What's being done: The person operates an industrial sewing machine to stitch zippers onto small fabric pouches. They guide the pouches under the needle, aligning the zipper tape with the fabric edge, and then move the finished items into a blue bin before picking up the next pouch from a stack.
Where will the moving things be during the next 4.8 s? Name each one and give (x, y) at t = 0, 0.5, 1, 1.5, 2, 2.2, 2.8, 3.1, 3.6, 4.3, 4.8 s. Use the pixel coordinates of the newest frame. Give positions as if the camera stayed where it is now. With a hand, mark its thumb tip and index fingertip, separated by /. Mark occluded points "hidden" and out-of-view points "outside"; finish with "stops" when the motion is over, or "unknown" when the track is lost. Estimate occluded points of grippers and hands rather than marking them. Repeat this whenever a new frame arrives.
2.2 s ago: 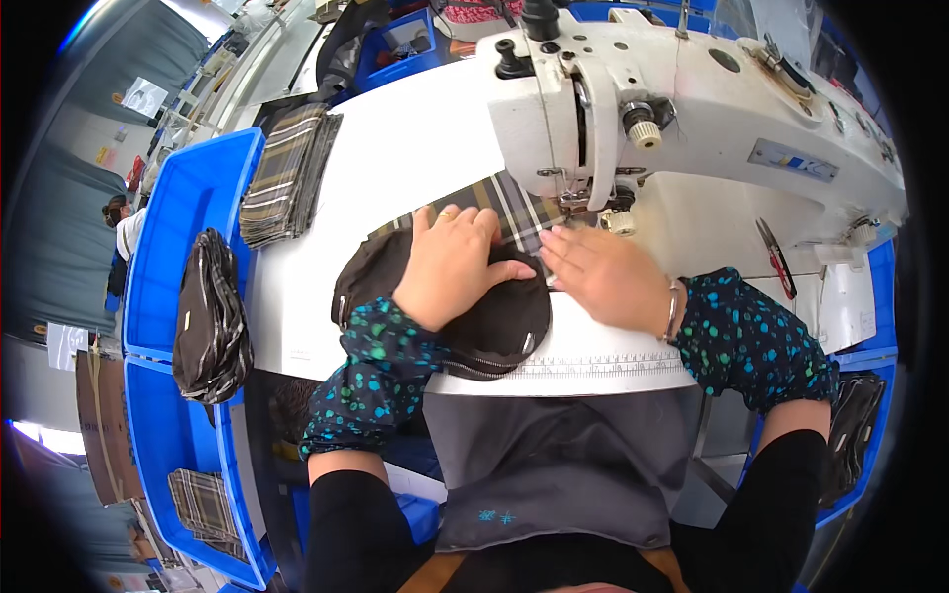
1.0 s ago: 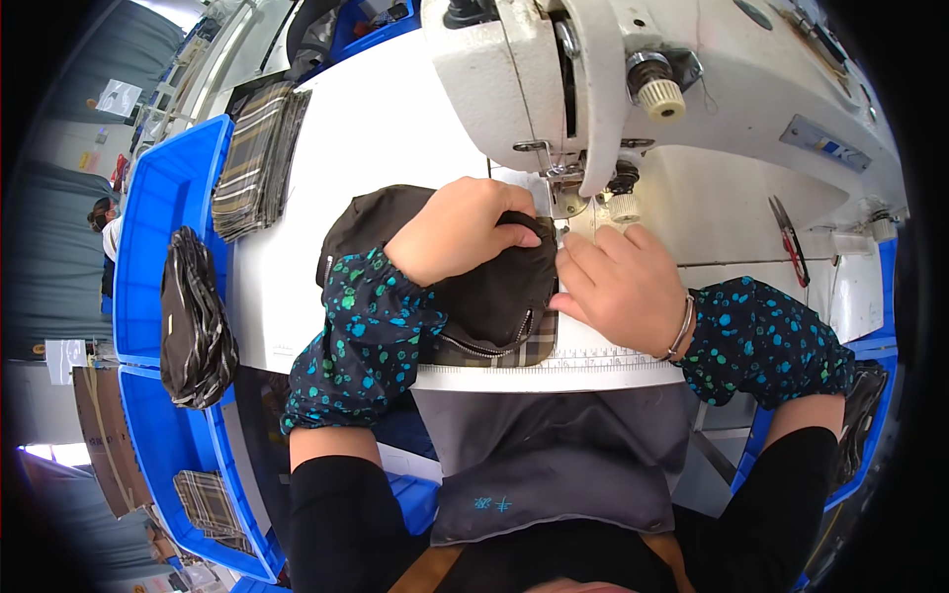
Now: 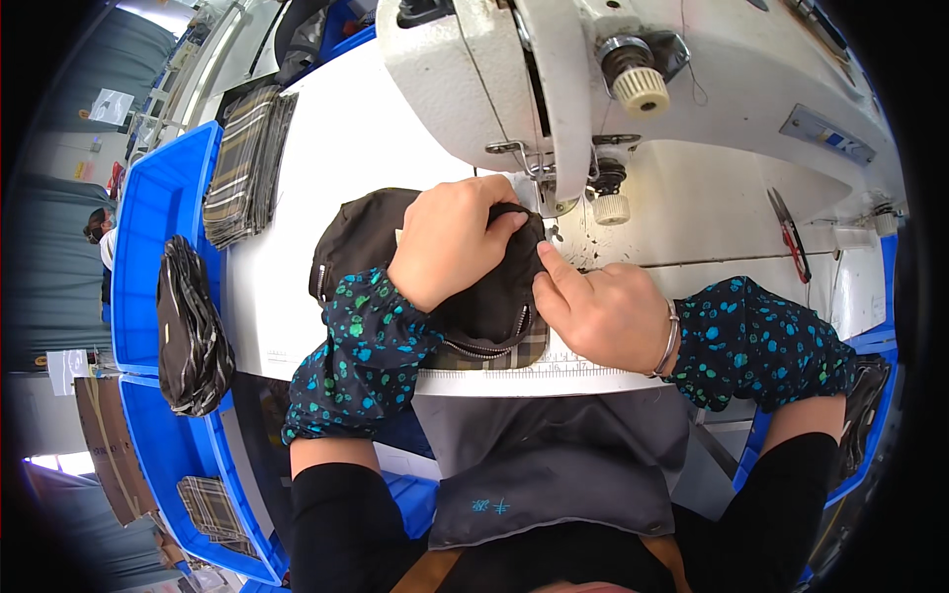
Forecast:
dark brown zippered pouch with plaid panel: (434, 277) (436, 276) (434, 275) (440, 245) (438, 239) (435, 237) (433, 235) (435, 240) (431, 231) (432, 217) (433, 214)
left hand: (514, 217)/(504, 209) (514, 214)/(505, 206) (516, 212)/(503, 206) (525, 182)/(515, 159) (522, 179)/(514, 156) (509, 176)/(493, 156) (517, 282)/(531, 249) (516, 282)/(536, 256) (524, 272)/(544, 237) (527, 252)/(544, 230) (529, 249)/(548, 226)
right hand: (557, 296)/(556, 280) (560, 299)/(561, 279) (561, 297)/(562, 280) (570, 266)/(569, 249) (569, 265)/(563, 241) (570, 260)/(561, 237) (570, 325)/(557, 296) (564, 325)/(555, 293) (574, 306)/(563, 279) (568, 297)/(560, 268) (567, 295)/(559, 265)

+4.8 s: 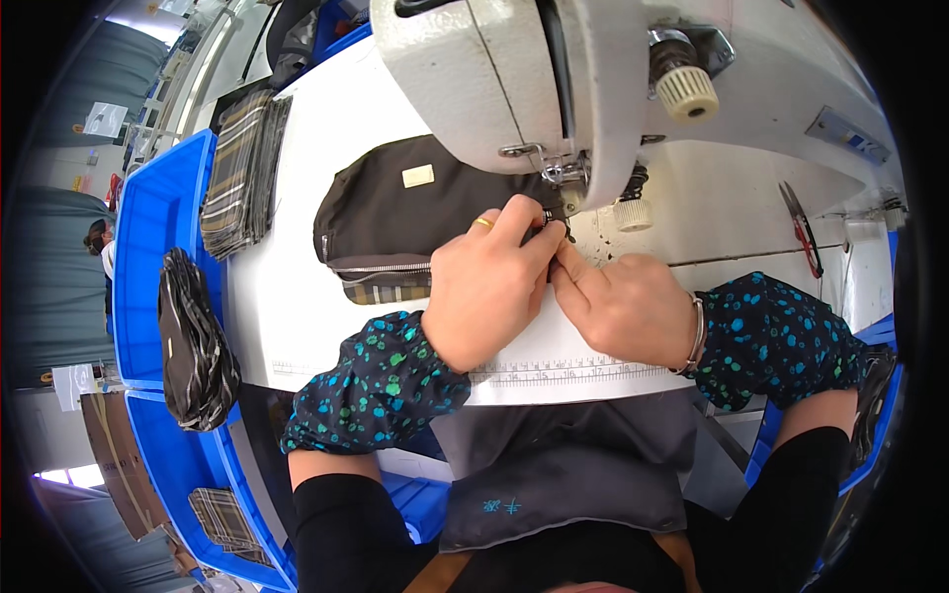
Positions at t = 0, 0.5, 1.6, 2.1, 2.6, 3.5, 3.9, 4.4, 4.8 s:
dark brown zippered pouch with plaid panel: (437, 218) (428, 206) (428, 212) (430, 236) (446, 248) (459, 271) (471, 291) (475, 300) (473, 300)
left hand: (539, 251)/(558, 226) (525, 238)/(533, 221) (523, 259)/(545, 221) (531, 235)/(541, 206) (527, 225)/(535, 200) (538, 240)/(539, 202) (494, 232)/(472, 233) (525, 271)/(557, 237) (507, 252)/(538, 225)
right hand: (580, 297)/(571, 267) (576, 278)/(571, 253) (573, 286)/(565, 265) (569, 262)/(567, 247) (569, 260)/(553, 245) (576, 262)/(578, 253) (570, 255)/(566, 241) (571, 284)/(573, 275) (569, 317)/(570, 297)

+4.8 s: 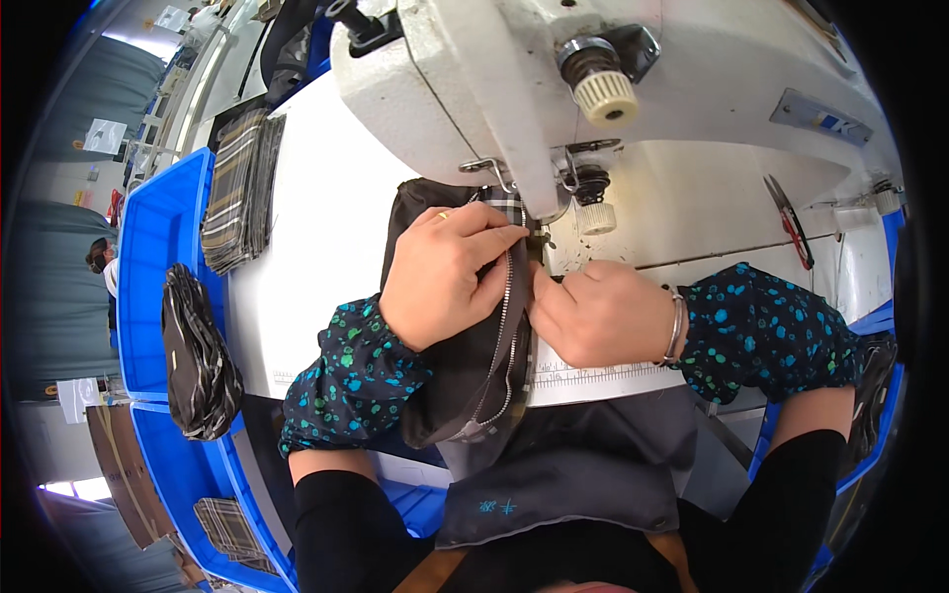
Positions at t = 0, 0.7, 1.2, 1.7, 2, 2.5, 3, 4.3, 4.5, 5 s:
dark brown zippered pouch with plaid panel: (461, 307) (472, 293) (469, 290) (466, 275) (457, 243) (462, 238) (465, 235) (464, 227) (466, 232) (461, 221)
left hand: (492, 259)/(520, 232) (513, 242)/(523, 220) (518, 316)/(532, 288) (519, 288)/(536, 263) (520, 237)/(528, 216) (494, 244)/(501, 206) (416, 169)/(401, 161) (512, 310)/(535, 294) (517, 310)/(537, 295) (518, 305)/(542, 287)
right hand: (556, 321)/(556, 301) (559, 288)/(557, 263) (565, 378)/(562, 350) (571, 357)/(560, 325) (562, 308)/(556, 278) (554, 255)/(553, 234) (563, 304)/(573, 299) (569, 343)/(553, 300) (570, 352)/(557, 311) (565, 354)/(551, 318)

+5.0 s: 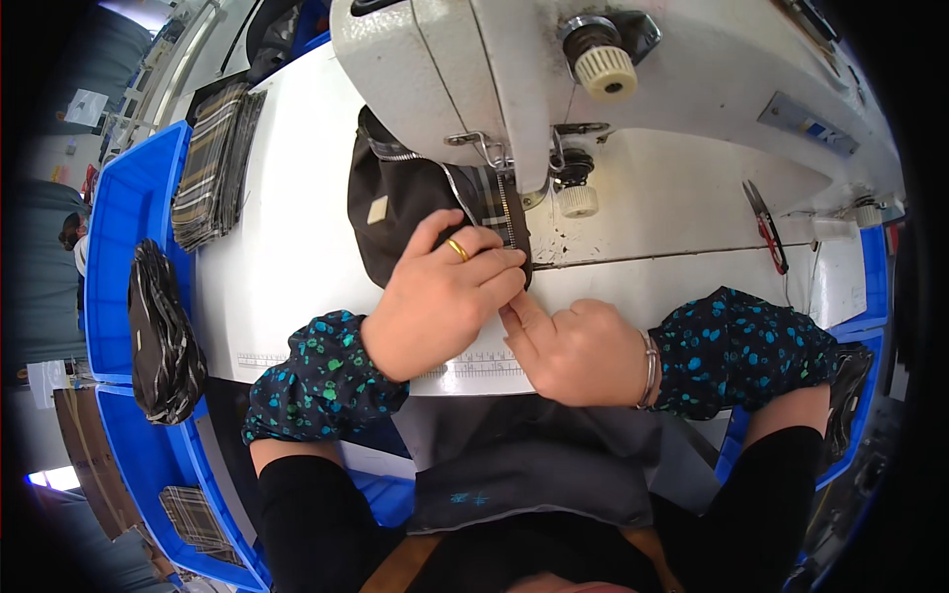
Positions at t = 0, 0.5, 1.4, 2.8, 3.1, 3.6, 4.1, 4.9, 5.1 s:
dark brown zippered pouch with plaid panel: (437, 205) (427, 165) (422, 176) (399, 224) (399, 224) (403, 230) (405, 235) (403, 228) (401, 223)
left hand: (491, 292)/(515, 274) (476, 228)/(498, 211) (468, 243)/(508, 211) (474, 247)/(498, 208) (479, 247)/(499, 204) (477, 255)/(504, 208) (470, 264)/(505, 226) (496, 246)/(509, 210) (495, 237)/(500, 200)
right hand: (535, 344)/(523, 306) (519, 289)/(504, 245) (527, 282)/(508, 246) (516, 298)/(495, 270) (515, 299)/(498, 275) (524, 287)/(524, 269) (526, 305)/(513, 278) (535, 296)/(524, 262) (534, 287)/(523, 256)

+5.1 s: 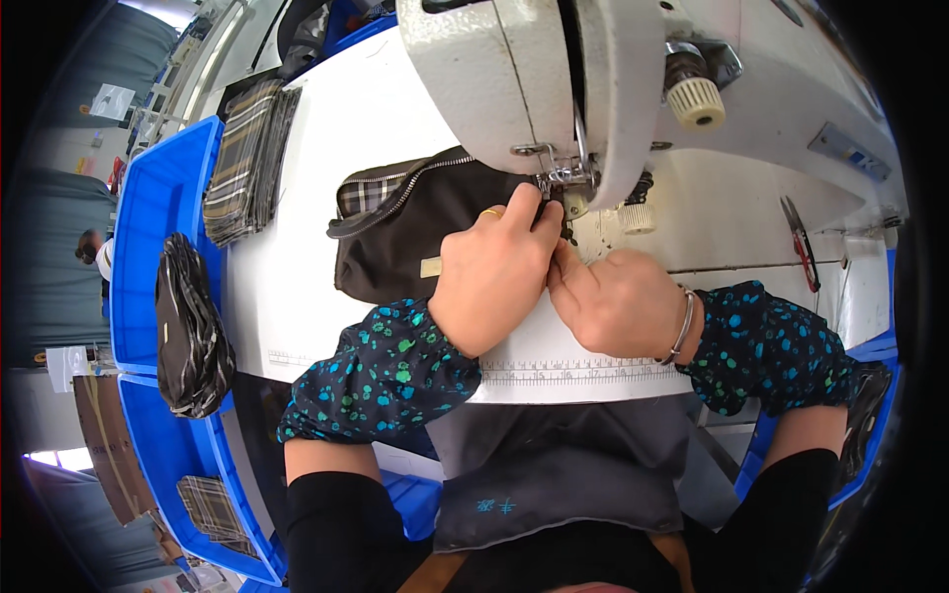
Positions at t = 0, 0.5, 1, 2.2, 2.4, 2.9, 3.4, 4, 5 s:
dark brown zippered pouch with plaid panel: (445, 227) (443, 221) (442, 224) (445, 221) (445, 210) (450, 228) (450, 227) (451, 208) (445, 201)
left hand: (539, 244)/(545, 208) (538, 240)/(544, 204) (531, 255)/(544, 217) (544, 249)/(549, 223) (538, 243)/(548, 209) (526, 272)/(544, 245) (522, 264)/(550, 232) (538, 241)/(548, 220) (524, 230)/(545, 208)
right hand: (575, 296)/(566, 264) (575, 289)/(566, 258) (577, 286)/(566, 255) (581, 288)/(580, 268) (577, 282)/(572, 256) (573, 313)/(567, 282) (572, 315)/(568, 282) (577, 290)/(570, 260) (578, 278)/(566, 247)

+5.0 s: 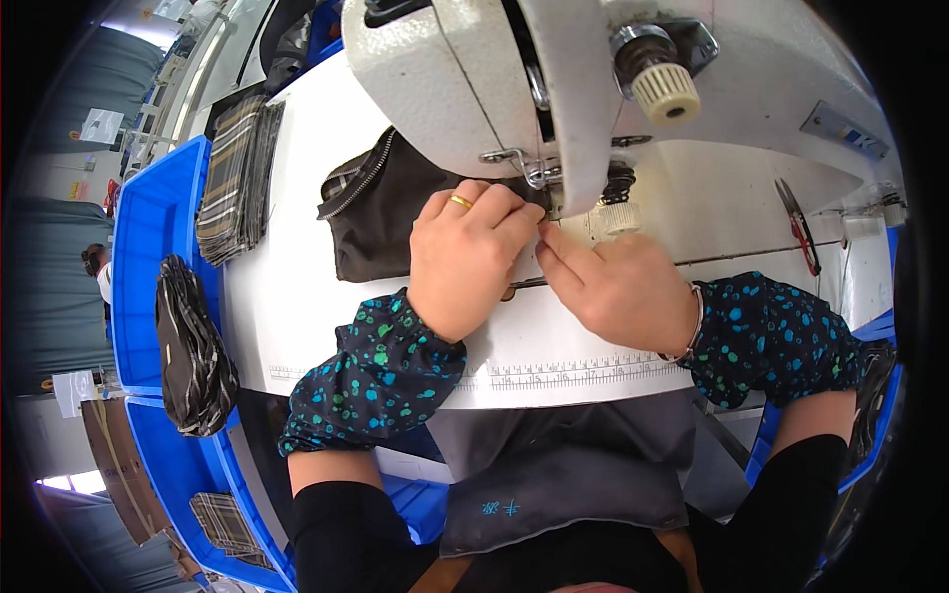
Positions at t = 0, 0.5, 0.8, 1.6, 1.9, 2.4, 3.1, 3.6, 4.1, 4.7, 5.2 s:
dark brown zippered pouch with plaid panel: (430, 208) (430, 203) (427, 197) (424, 196) (451, 284) (461, 296) (468, 299) (482, 313) (486, 302) stops
left hand: (512, 232)/(532, 208) (518, 226)/(537, 203) (516, 236)/(529, 200) (490, 222)/(525, 189) (501, 232)/(524, 202) (514, 244)/(521, 203) (510, 239)/(526, 208) (535, 255)/(540, 223) (545, 242)/(533, 232) (518, 324)/(546, 287) (529, 329)/(550, 293)
right hand: (570, 277)/(556, 246) (566, 266)/(551, 233) (569, 269)/(552, 233) (564, 267)/(553, 235) (548, 282)/(549, 257) (542, 297)/(542, 276) (552, 298)/(545, 274) (569, 311)/(560, 281) (575, 292)/(566, 259) (580, 367)/(600, 357) (579, 372)/(596, 354)

